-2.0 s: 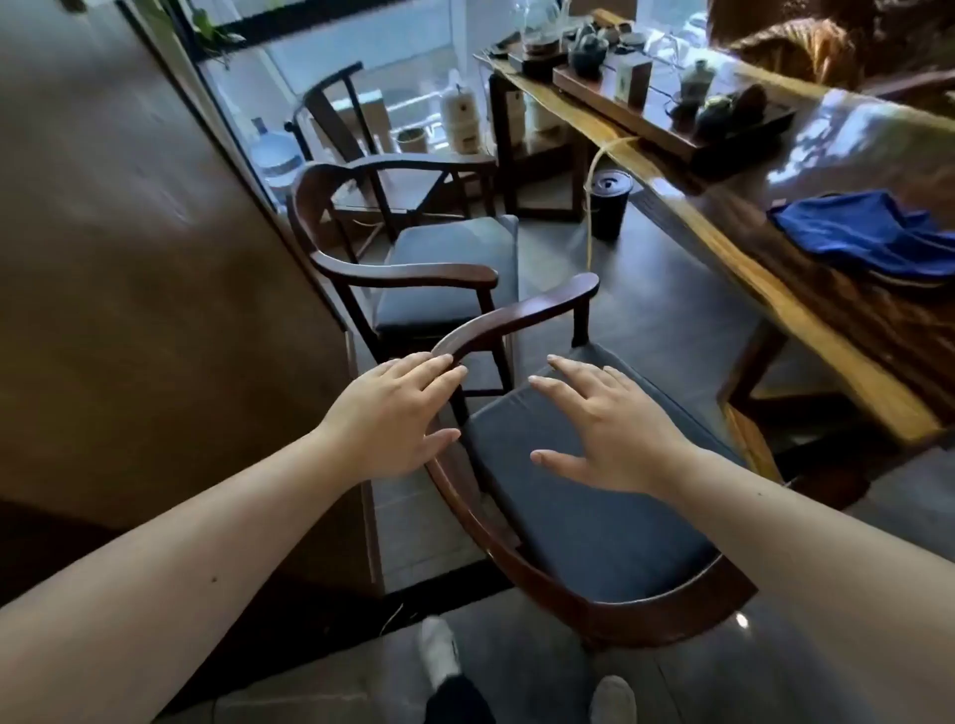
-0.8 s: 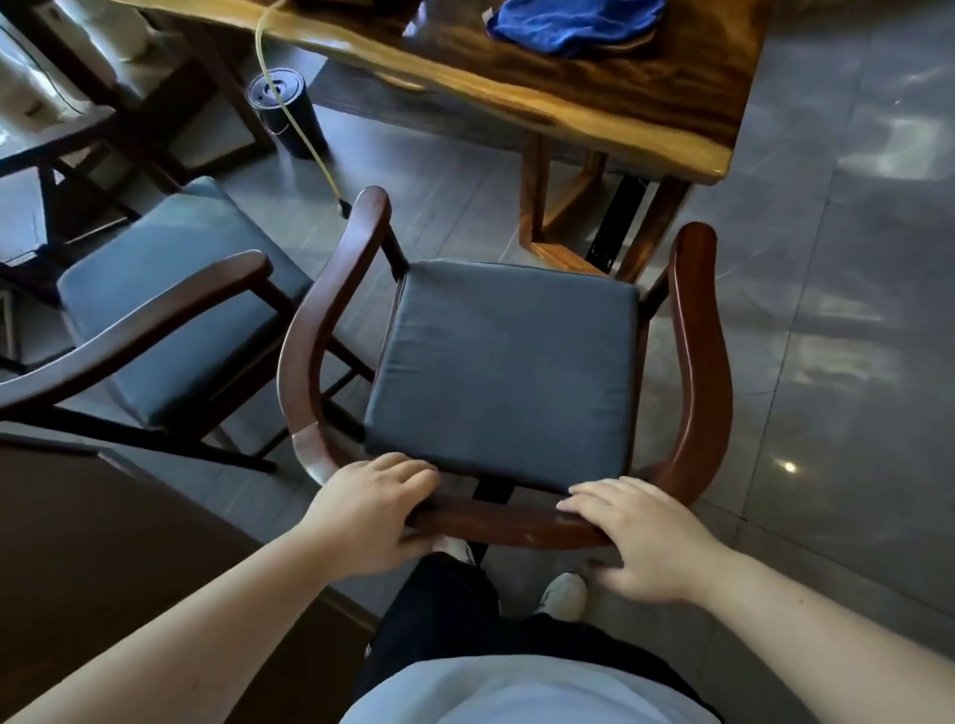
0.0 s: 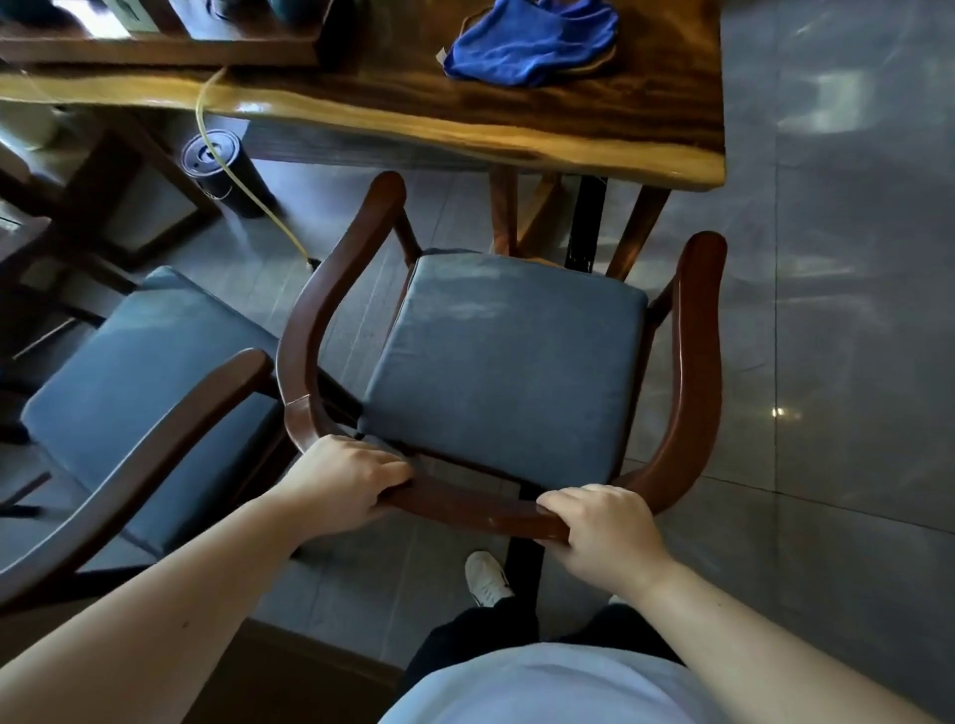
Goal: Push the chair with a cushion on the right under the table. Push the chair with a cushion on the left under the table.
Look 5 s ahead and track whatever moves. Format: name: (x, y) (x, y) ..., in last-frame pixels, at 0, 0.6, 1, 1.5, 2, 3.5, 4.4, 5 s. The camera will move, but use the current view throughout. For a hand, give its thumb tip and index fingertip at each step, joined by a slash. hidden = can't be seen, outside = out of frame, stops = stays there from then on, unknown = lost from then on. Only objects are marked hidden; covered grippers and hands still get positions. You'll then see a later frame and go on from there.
wooden armchair with blue cushion: (504, 370) (508, 364) (501, 363) (518, 343) (505, 329) (530, 314) (267, 293) (267, 293)
left hand: (395, 502)/(402, 483) (386, 504)/(407, 478) (362, 476)/(380, 459) (423, 448)/(427, 431) (379, 414)/(388, 397) (549, 420)/(544, 407) (200, 472)/(163, 413) (91, 518)/(46, 476)
right hand: (546, 539)/(547, 521) (532, 535)/(530, 488) (510, 520)/(531, 507) (569, 464)/(598, 460) (511, 457)/(537, 446) (695, 427)/(676, 403) (268, 415)/(215, 348) (184, 447)/(135, 416)

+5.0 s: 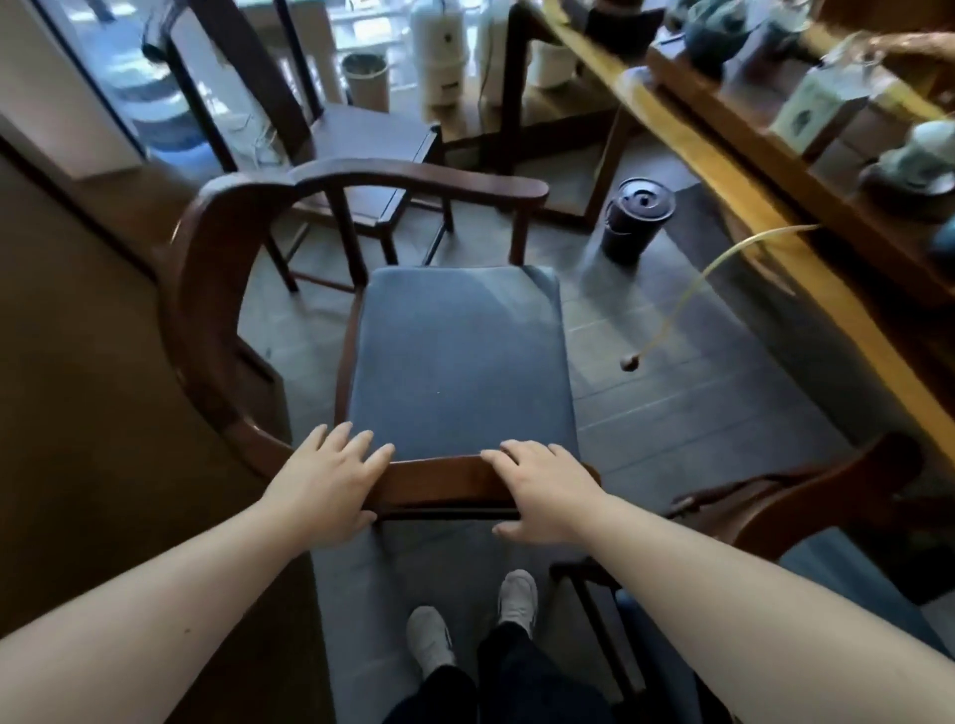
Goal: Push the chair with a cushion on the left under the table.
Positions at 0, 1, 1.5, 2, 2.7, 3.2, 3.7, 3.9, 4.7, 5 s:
wooden armchair with blue cushion: (455, 370) (502, 366) (513, 362) (513, 357) (529, 359) (552, 369) (550, 366) (552, 357) (580, 334) (597, 336)
left hand: (386, 503)/(397, 430) (498, 494)/(499, 453) (438, 447)/(451, 390) (277, 378)/(331, 337) (376, 400)/(375, 384) (400, 424)/(430, 403) (375, 349)/(385, 338) (377, 332)/(376, 315) (427, 291)/(432, 273) (453, 311)/(470, 281)
right hand: (492, 527)/(483, 447) (586, 465)/(572, 434) (517, 481)/(510, 429) (355, 461)/(388, 423) (477, 510)/(479, 494) (498, 521)/(513, 503) (417, 433)/(431, 417) (420, 416)/(431, 403) (463, 368)/(484, 358) (511, 376)/(531, 364)

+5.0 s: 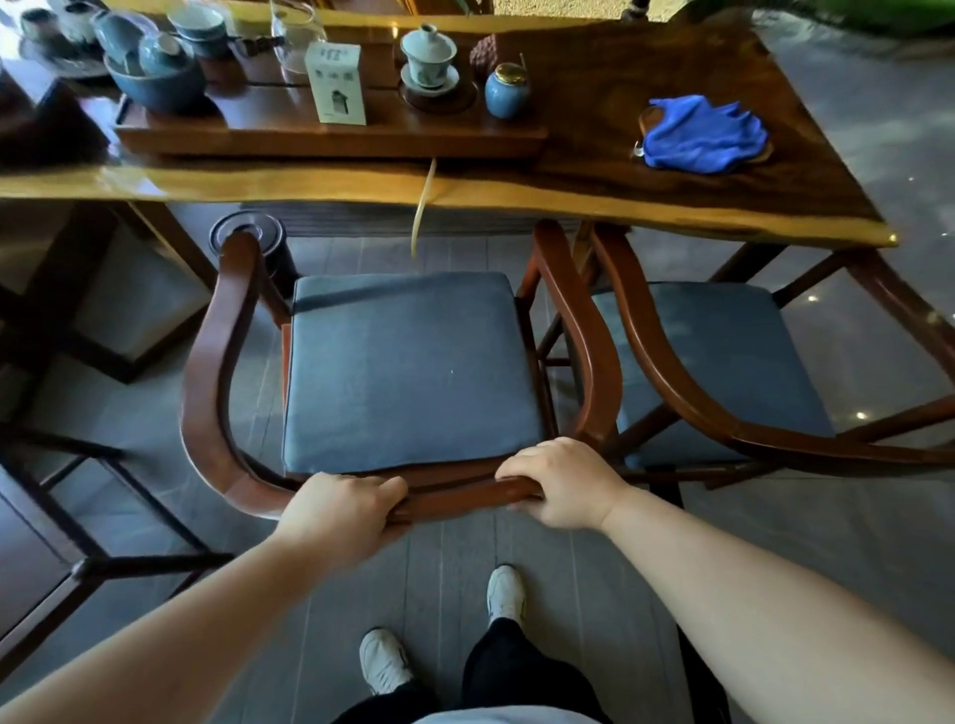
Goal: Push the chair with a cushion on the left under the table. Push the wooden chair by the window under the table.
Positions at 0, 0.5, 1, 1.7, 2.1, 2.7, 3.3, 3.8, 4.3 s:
wooden armchair with blue cushion: (410, 373) (428, 360) (426, 372) (429, 358) stops
wooden chair with curved backrest: (22, 560) (22, 560) (22, 560) (22, 560) (22, 560) (22, 560) (22, 560) (22, 560) outside
left hand: (393, 542)/(377, 509) (384, 525)/(374, 487) (410, 527)/(398, 494) (413, 534)/(405, 470) (272, 600)/(229, 530) outside outside outside outside
right hand: (508, 505)/(497, 477) (501, 496)/(496, 465) (517, 500)/(511, 468) (507, 542)/(476, 442) (362, 552)/(291, 473) (28, 650)/outside outside outside outside

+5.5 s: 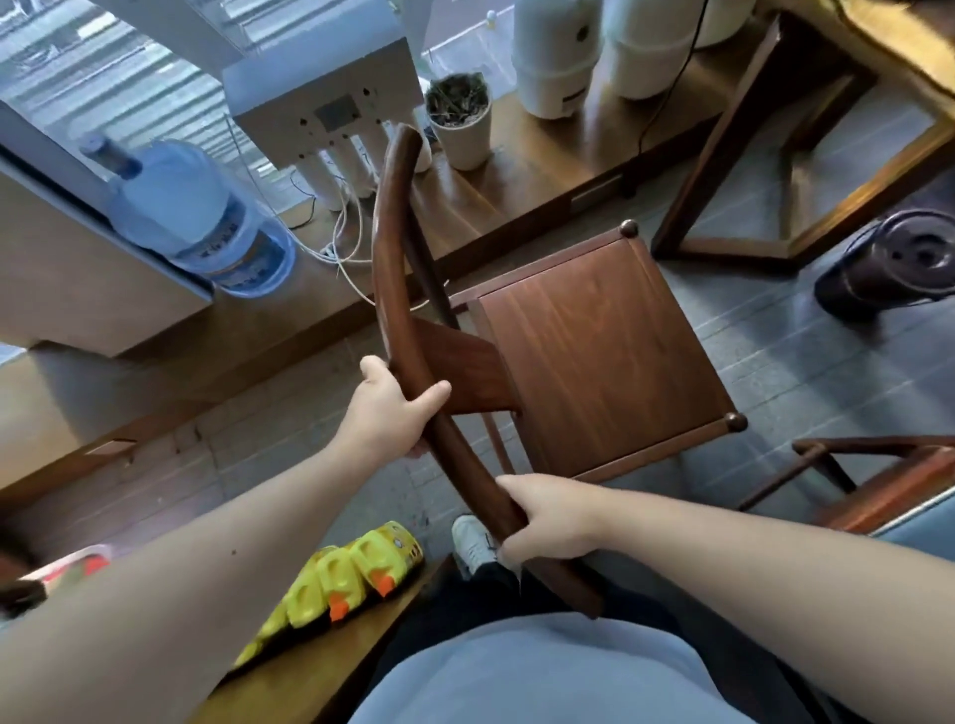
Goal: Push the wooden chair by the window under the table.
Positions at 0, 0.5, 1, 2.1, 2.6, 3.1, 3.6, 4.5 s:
wooden chair with curved backrest: (597, 358) (595, 352) (590, 341) (681, 335) (745, 331) (812, 320) (834, 315) (826, 261)
left hand: (447, 378)/(399, 378) (379, 365)/(437, 309) (409, 337)/(410, 329) (535, 295)/(542, 295) (605, 313)/(607, 309) (674, 295)/(680, 288) (672, 279)/(676, 289) (703, 309)/(767, 266)
right hand: (497, 557)/(496, 522) (443, 440)/(458, 422) (430, 451)/(461, 466) (578, 443)/(600, 446) (674, 476)/(707, 490) (771, 425)/(809, 432) (768, 429)/(802, 432) (745, 389)/(805, 378)

